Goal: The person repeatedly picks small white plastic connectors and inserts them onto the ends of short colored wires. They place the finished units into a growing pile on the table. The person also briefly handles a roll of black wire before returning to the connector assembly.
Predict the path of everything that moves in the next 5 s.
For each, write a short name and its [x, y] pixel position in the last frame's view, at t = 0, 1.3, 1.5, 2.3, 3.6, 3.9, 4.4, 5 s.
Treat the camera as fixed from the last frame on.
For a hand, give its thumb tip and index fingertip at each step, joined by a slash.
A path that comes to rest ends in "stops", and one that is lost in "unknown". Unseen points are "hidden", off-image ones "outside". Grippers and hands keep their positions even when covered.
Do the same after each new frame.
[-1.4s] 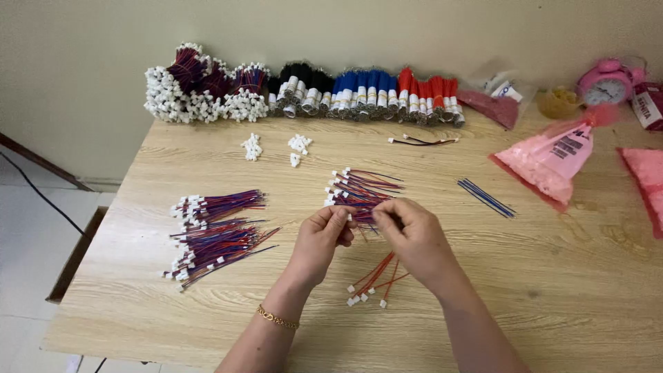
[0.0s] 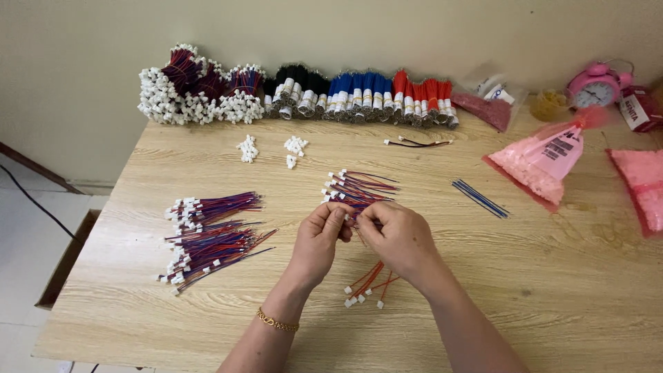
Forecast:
bunch of blue wires: [481, 198] [481, 198] [469, 188] [467, 187] [396, 215] [388, 215] [348, 225] [372, 219]
red and blue wire pair with white connector: [353, 223] [364, 210] [355, 203] hidden hidden hidden hidden hidden
red wire with white connector: [366, 277] [366, 277] [366, 277] [362, 271] [372, 272] [371, 265] [344, 231] [352, 223]
left hand: [341, 208]/[353, 209] [349, 198]/[357, 201] [348, 198]/[345, 187] [343, 292]/[339, 280] [337, 275]/[332, 275] [339, 266]/[339, 263] [338, 228]/[342, 226] [342, 220]/[350, 218]
right hand: [360, 220]/[364, 228] [410, 194]/[407, 195] [458, 193]/[476, 182] [471, 192]/[474, 198] [402, 220]/[399, 221] [398, 221]/[393, 223] [354, 229]/[354, 237] [360, 224]/[355, 222]

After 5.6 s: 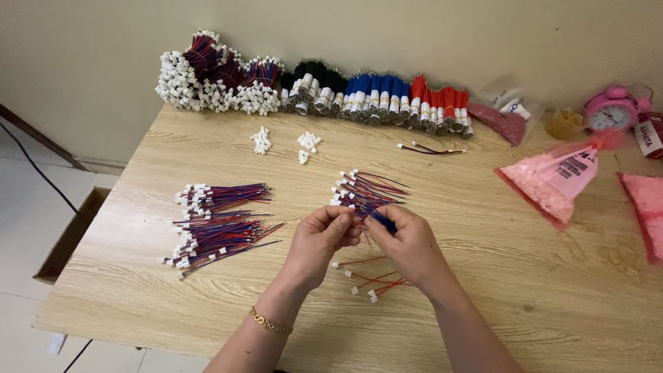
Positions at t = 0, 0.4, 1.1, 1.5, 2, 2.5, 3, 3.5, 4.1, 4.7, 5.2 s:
bunch of blue wires: [381, 220] [381, 221] [376, 222] [399, 191] [376, 225] [380, 223] [382, 220] [383, 222] [376, 220] [412, 200] [391, 226]
red wire with white connector: [357, 222] [358, 222] [358, 220] [365, 210] hidden hidden hidden hidden hidden hidden hidden
red wire with white connector: [359, 261] [359, 261] [359, 261] [359, 261] [364, 269] [369, 232] [367, 230] [363, 224] [363, 222] hidden hidden
red wire with white connector: [373, 279] [373, 279] [373, 279] [373, 279] [373, 279] [373, 279] [373, 279] [373, 279] [373, 279] [373, 279] [368, 239]
left hand: [347, 215]/[353, 212] [347, 216]/[356, 210] [352, 221]/[357, 215] [346, 207]/[348, 202] [339, 269]/[336, 262] [360, 227]/[361, 220] [353, 218]/[360, 215] [351, 218]/[358, 214] [351, 220]/[359, 216] [347, 263]/[356, 240] [354, 245]/[358, 238]
right hand: [368, 224]/[366, 224] [370, 224]/[369, 225] [364, 225]/[368, 225] [394, 196]/[395, 199] [369, 225]/[366, 224] [374, 226]/[370, 223] [369, 224]/[369, 221] [369, 225]/[372, 227] [366, 223]/[368, 226] [407, 207]/[398, 202] [375, 224]/[374, 225]

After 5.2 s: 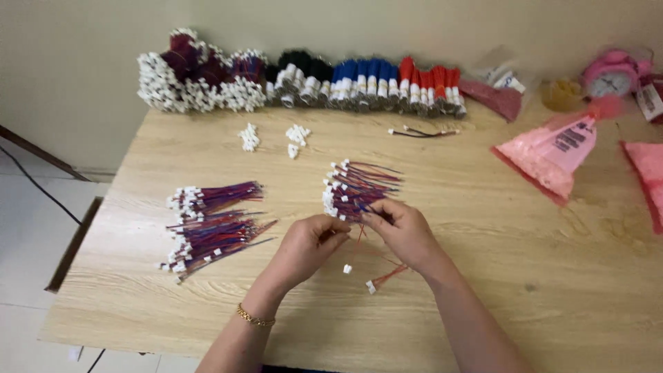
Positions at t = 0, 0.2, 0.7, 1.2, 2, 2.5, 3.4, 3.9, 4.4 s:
bunch of blue wires: [381, 214] [374, 215] [372, 224] [378, 218] [372, 218] [372, 218] [364, 212] [464, 178] [443, 202]
red wire with white connector: [357, 230] [354, 230] [351, 223] [360, 227] [352, 216] [351, 215] [351, 209] hidden hidden
left hand: [344, 237]/[348, 229] [347, 226]/[350, 218] [349, 220]/[350, 216] [351, 217]/[353, 214] [341, 209]/[350, 207] [342, 208]/[351, 207] [348, 207]/[355, 206] [369, 216]/[369, 194] [442, 308]/[432, 305]
right hand: [365, 214]/[364, 215] [361, 220]/[360, 219] [357, 227]/[357, 226] [362, 220]/[360, 218] [358, 219]/[361, 220] [360, 220]/[363, 221] [359, 214]/[362, 217] [461, 183]/[452, 183] [443, 207]/[441, 218]

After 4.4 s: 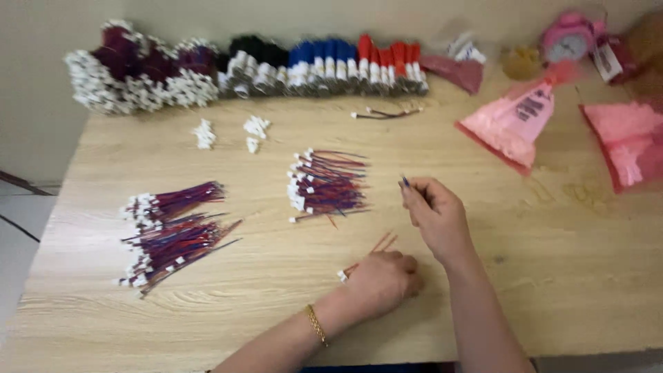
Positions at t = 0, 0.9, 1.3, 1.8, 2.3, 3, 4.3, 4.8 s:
bunch of blue wires: [406, 183] [341, 208] [352, 206] [344, 211] [343, 213] [341, 212] [359, 203] [359, 209]
red wire with white connector: [334, 242] [343, 241] [324, 211] [322, 214] [320, 212] [324, 213] [320, 215] hidden
red wire with white connector: [373, 250] [373, 250] [373, 250] [373, 250] [373, 250] [373, 250] [368, 255] [334, 225]
left hand: [415, 288]/[405, 286] [323, 204]/[328, 202] [312, 205]/[321, 201] [309, 207]/[315, 200] [313, 210]/[314, 198] [320, 212]/[317, 200] [364, 293]/[358, 279] [327, 224]/[329, 218]
right hand: [406, 189]/[405, 200] [335, 208]/[329, 208] [335, 208]/[333, 207] [331, 212]/[331, 214] [330, 215]/[331, 216] [329, 212]/[334, 213] [352, 207]/[351, 199] [347, 212]/[344, 208]

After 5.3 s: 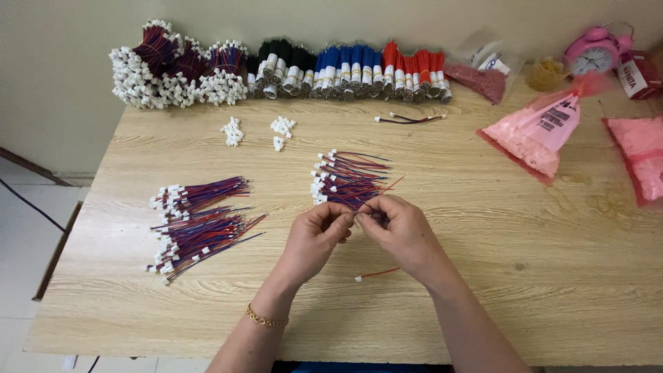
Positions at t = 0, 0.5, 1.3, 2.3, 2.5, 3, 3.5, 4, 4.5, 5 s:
red wire with white connector: [377, 197] [349, 211] [349, 211] [348, 210] [348, 211] [352, 212] [345, 210] [344, 215] hidden hidden
red wire with white connector: [378, 274] [378, 274] [378, 274] [378, 274] [378, 274] [378, 274] [378, 274] [381, 276] [352, 218] [353, 212]
left hand: [351, 217]/[353, 215] [339, 204]/[350, 204] [337, 202]/[347, 204] [338, 201]/[344, 209] [338, 200]/[346, 208] [344, 203]/[349, 210] [336, 196]/[339, 200] [364, 282]/[356, 278] [333, 211]/[339, 203] [333, 205]/[342, 202]
right hand: [361, 218]/[361, 215] [358, 210]/[360, 211] [357, 212]/[360, 210] [357, 214]/[360, 212] [358, 213]/[361, 211] [359, 213]/[362, 211] [350, 201]/[349, 201] [370, 196]/[371, 200] [356, 213]/[357, 213] [356, 211]/[359, 214]

